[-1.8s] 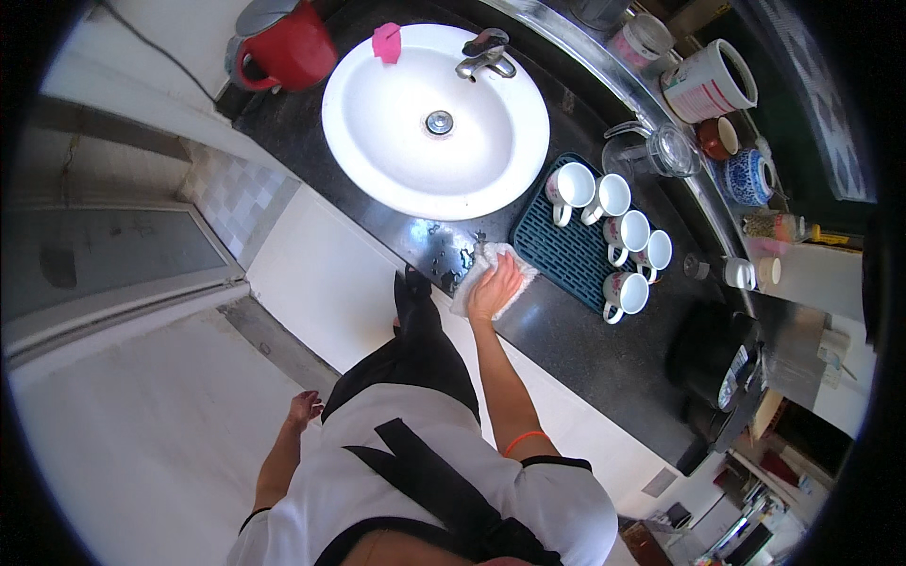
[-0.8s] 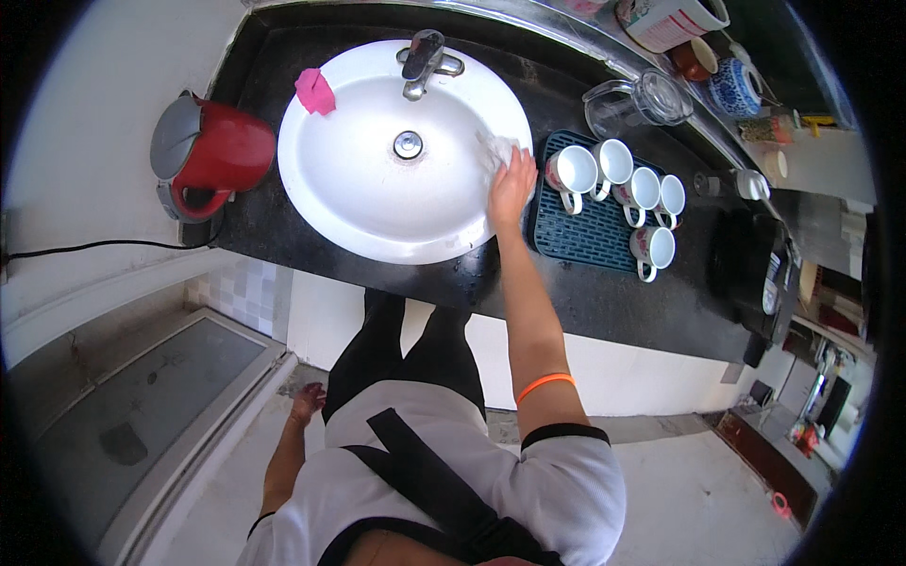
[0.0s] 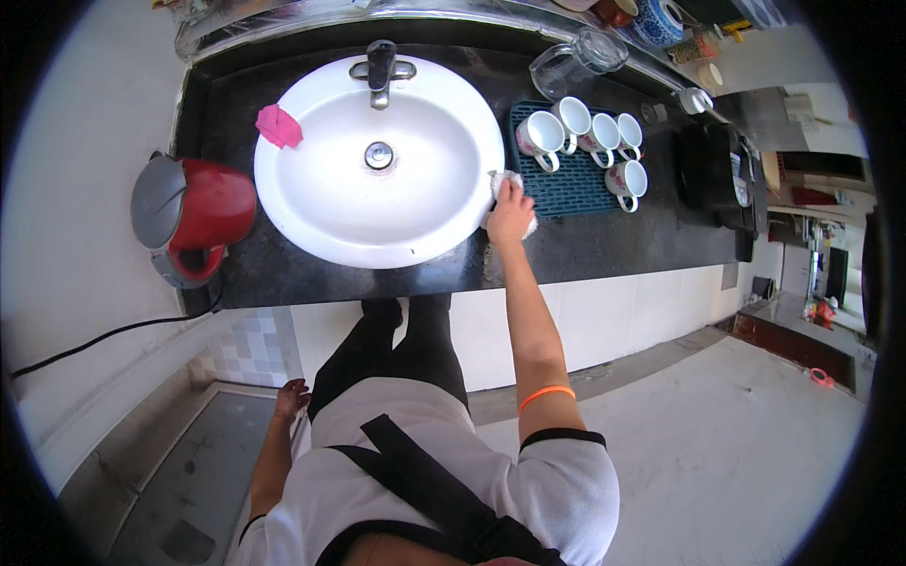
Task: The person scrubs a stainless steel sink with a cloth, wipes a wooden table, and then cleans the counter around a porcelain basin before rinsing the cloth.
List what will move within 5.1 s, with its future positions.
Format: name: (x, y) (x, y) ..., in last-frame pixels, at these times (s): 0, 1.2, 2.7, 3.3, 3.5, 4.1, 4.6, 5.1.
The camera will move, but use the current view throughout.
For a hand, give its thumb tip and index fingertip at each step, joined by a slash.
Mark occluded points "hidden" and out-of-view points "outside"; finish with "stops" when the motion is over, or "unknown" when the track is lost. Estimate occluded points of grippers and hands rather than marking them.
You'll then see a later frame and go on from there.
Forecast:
white cleaning cloth: (510, 200) (577, 241) (358, 257) (541, 256) (359, 308) (264, 284) (544, 246) (624, 237)
left hand: (301, 382)/(302, 380) (307, 364)/(308, 362) (300, 386)/(303, 386) (299, 383)/(302, 381) (299, 392)/(303, 390) (326, 430)/(330, 427) (304, 373)/(307, 370) (360, 338)/(357, 334)
right hand: (501, 203)/(510, 178) (573, 253)/(579, 230) (370, 277)/(361, 258) (534, 268)/(540, 257) (381, 301)/(361, 293) (276, 307)/(260, 297) (529, 265)/(536, 253) (609, 255)/(621, 239)

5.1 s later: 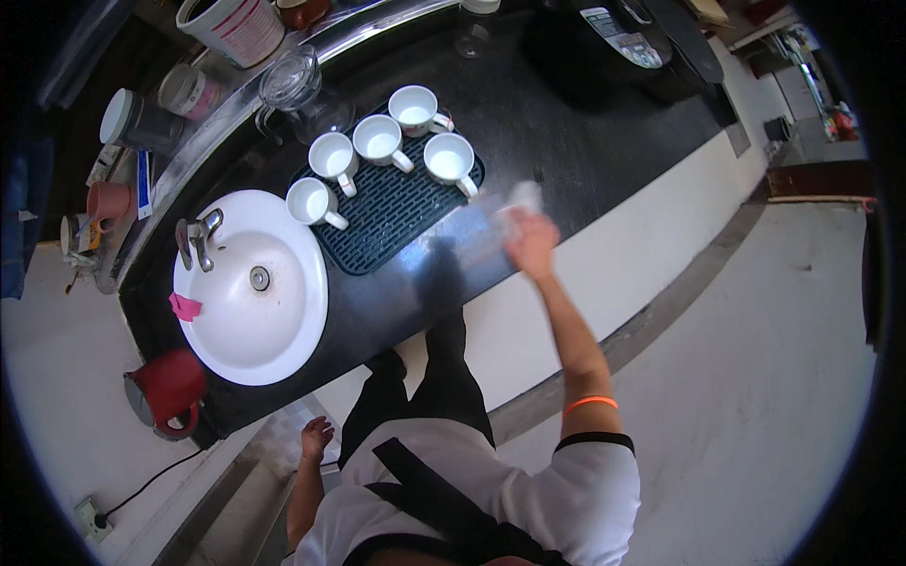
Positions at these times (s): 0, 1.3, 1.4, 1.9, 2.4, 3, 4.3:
white cleaning cloth: (521, 208) (578, 179) (579, 169) (431, 121) (560, 130) (381, 119) (330, 158)
teal drying tray with white mugs: (389, 191) (406, 226) (409, 232) (413, 263) (403, 252) (373, 272) (382, 303)
left hand: (323, 421)/(325, 417) (361, 319)/(357, 317) (365, 328)/(362, 324) (386, 367)/(368, 354) (373, 365)/(370, 337) (365, 386)/(354, 356) (379, 407)/(367, 377)
right hand: (514, 238)/(516, 214) (587, 166)/(594, 159) (583, 152)/(594, 146) (429, 134)/(416, 122) (558, 123)/(563, 108) (386, 131)/(363, 113) (351, 163)/(333, 164)

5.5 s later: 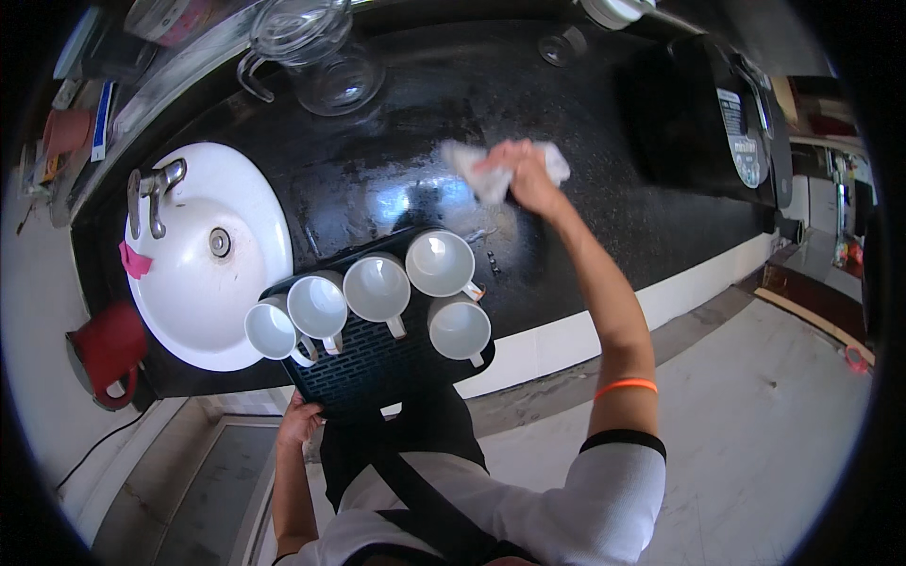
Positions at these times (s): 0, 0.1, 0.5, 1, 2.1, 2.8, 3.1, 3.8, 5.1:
white cleaning cloth: (498, 168) (536, 231) (636, 189) (608, 257) (270, 325) (319, 134) (266, 103) (296, 312) (248, 371)
teal drying tray with white mugs: (379, 325) (385, 319) (427, 268) (463, 205) (434, 197) stops
red electric kettle with grey lid: (108, 351) (108, 351) (108, 351) (108, 351) (108, 351) (108, 351) (108, 351) (103, 347) (88, 363)
left hand: (320, 409)/(314, 380) (319, 400)/(314, 370) (327, 342)/(327, 302) (357, 269)/(349, 229) (183, 383)/(184, 377) (214, 404)/(216, 400) (162, 415)/(154, 414) (124, 379)/(125, 376) (100, 397)/(100, 395)
right hand: (511, 174)/(481, 171) (530, 241)/(505, 245) (645, 207)/(637, 177) (622, 272)/(633, 242) (284, 338)/(275, 298) (301, 143)/(304, 119) (252, 113)/(247, 98) (293, 328)/(289, 312) (257, 380)/(237, 368)

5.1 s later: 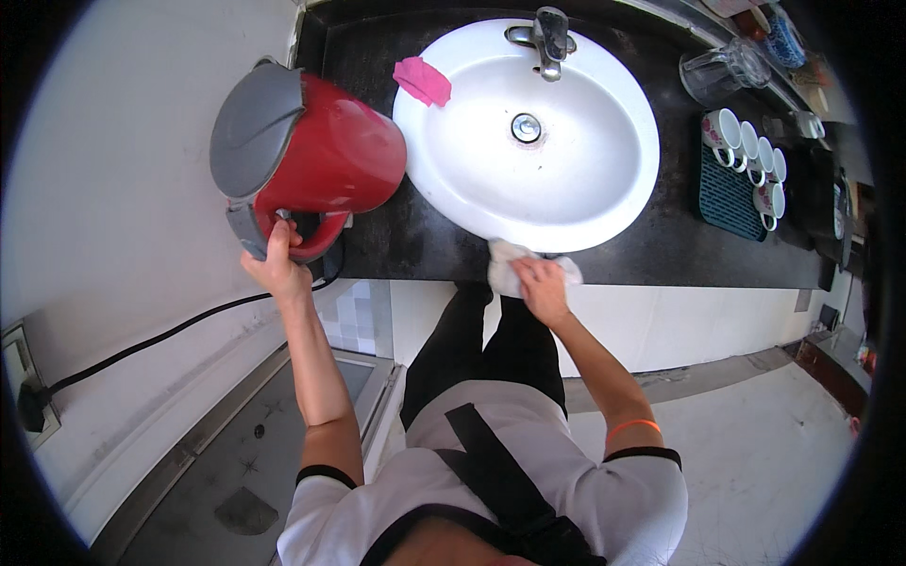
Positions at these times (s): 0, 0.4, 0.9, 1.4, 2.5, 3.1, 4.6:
white cleaning cloth: (524, 269) (541, 272) (473, 255) (639, 257) (611, 64) (640, 111) (535, 156)
red electric kettle with grey lid: (304, 153) (324, 138) (328, 167) (316, 155) (325, 167) stops
left hand: (281, 223)/(278, 220) (310, 189)/(310, 193) (333, 224)/(331, 224) (307, 202)/(305, 203) (412, 303)/(405, 301) (435, 247)/(433, 249) (517, 154)/(506, 130)
right hand: (525, 283)/(513, 262) (537, 280)/(532, 260) (472, 271)/(463, 257) (645, 259)/(650, 248) (572, 65)/(585, 45) (618, 106)/(610, 88) (547, 94)/(535, 91)

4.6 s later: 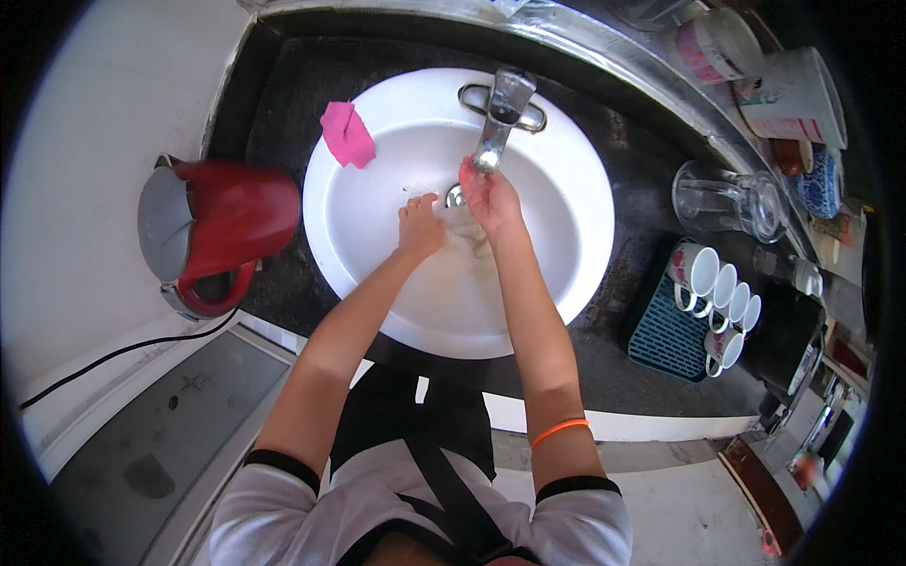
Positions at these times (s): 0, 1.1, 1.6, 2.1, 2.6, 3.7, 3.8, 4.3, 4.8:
white cleaning cloth: (459, 226) (452, 172) (522, 234) (459, 175) (426, 256) (459, 242) (443, 244) (440, 242) (448, 222)
left hand: (439, 219)/(433, 191) (380, 210)/(380, 187) (338, 210)/(333, 181) (339, 213)/(334, 182) stops
right hand: (485, 163)/(472, 156) (475, 157)/(481, 156) (510, 271)/(502, 259) (478, 164)/(495, 155) (425, 273)/(428, 245) (453, 250)/(460, 240) (436, 251)/(443, 239) (451, 255)/(458, 248) (449, 238)/(453, 228)

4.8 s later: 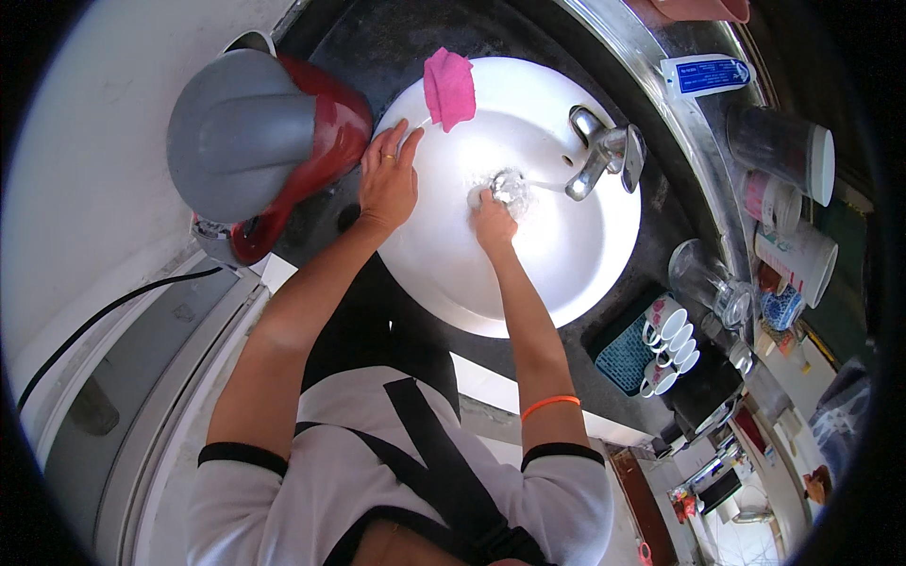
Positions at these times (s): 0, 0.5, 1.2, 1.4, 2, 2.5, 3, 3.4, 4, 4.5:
white cleaning cloth: (490, 202) (487, 206) (463, 156) (503, 179) (506, 250) stops
metal drain stopper: (507, 185) (507, 185) (507, 185) (506, 185) (506, 185) (512, 187) (519, 196) (524, 204) (531, 213) (519, 201)
right hand: (476, 212)/(483, 204) (472, 217)/(484, 204) (452, 166)/(461, 153) (519, 170)/(527, 159) (504, 196)/(516, 178) (512, 195)/(524, 190) (517, 199)/(528, 195) (530, 207)/(539, 209) (543, 215)/(547, 221) (524, 197)/(532, 202)

